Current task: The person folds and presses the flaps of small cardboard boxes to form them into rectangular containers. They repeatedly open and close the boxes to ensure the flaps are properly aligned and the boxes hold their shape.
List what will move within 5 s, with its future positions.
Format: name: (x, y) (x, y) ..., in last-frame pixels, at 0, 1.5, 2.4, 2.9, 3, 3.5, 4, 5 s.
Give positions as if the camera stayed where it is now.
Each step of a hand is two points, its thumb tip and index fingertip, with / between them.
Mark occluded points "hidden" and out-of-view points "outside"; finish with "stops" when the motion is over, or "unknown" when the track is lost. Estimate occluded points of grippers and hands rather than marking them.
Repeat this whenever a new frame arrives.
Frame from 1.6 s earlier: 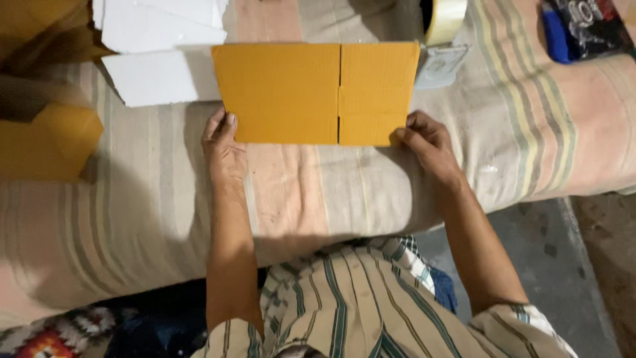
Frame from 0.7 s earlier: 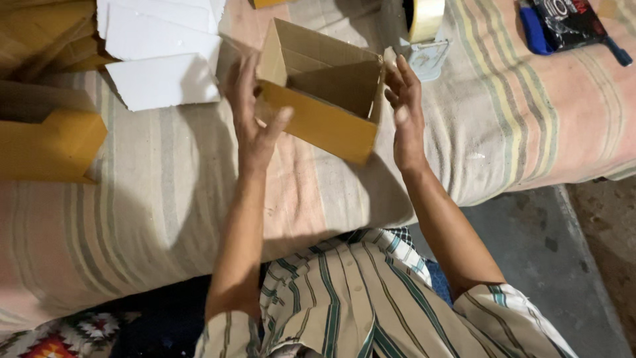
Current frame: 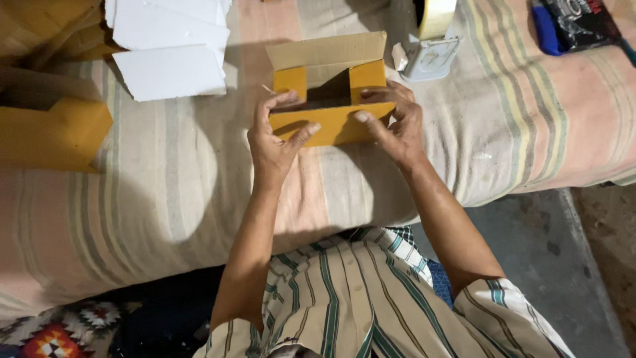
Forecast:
left hand: (313, 121)/(285, 93) (266, 100)/(255, 79) (344, 64)/(343, 69) (309, 71)/(307, 75) (308, 70)/(304, 76) (326, 94)/(318, 66) (315, 144)/(298, 95) (331, 112)/(315, 82)
right hand: (358, 116)/(363, 99) (331, 81)/(344, 52) (354, 64)/(361, 63) (321, 68)/(328, 68) (324, 70)/(335, 71) (329, 139)/(353, 62) (353, 142)/(359, 76) (353, 134)/(356, 83)

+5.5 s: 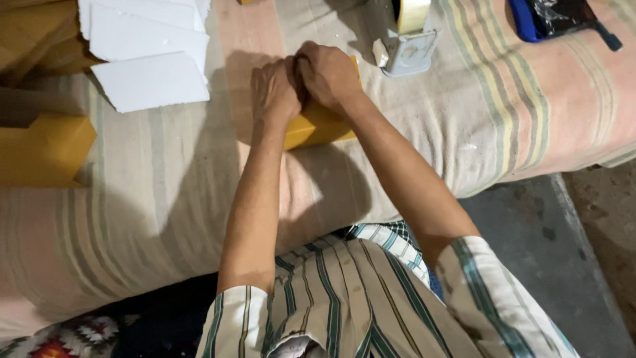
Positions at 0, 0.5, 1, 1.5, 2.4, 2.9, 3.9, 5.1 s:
left hand: (296, 72)/(295, 72) (291, 64)/(277, 91) (245, 100)/(263, 87) (297, 135)/(262, 111) (299, 148)/(292, 90) (298, 75)/(283, 71) (283, 85)/(267, 92) (272, 128)/(247, 88)
right hand: (299, 58)/(305, 59) (320, 58)/(344, 64) (314, 147)/(331, 71) (336, 138)/(350, 81) (330, 126)/(329, 94) (328, 100)/(334, 90) (335, 109)/(350, 87) (373, 98)/(365, 64)

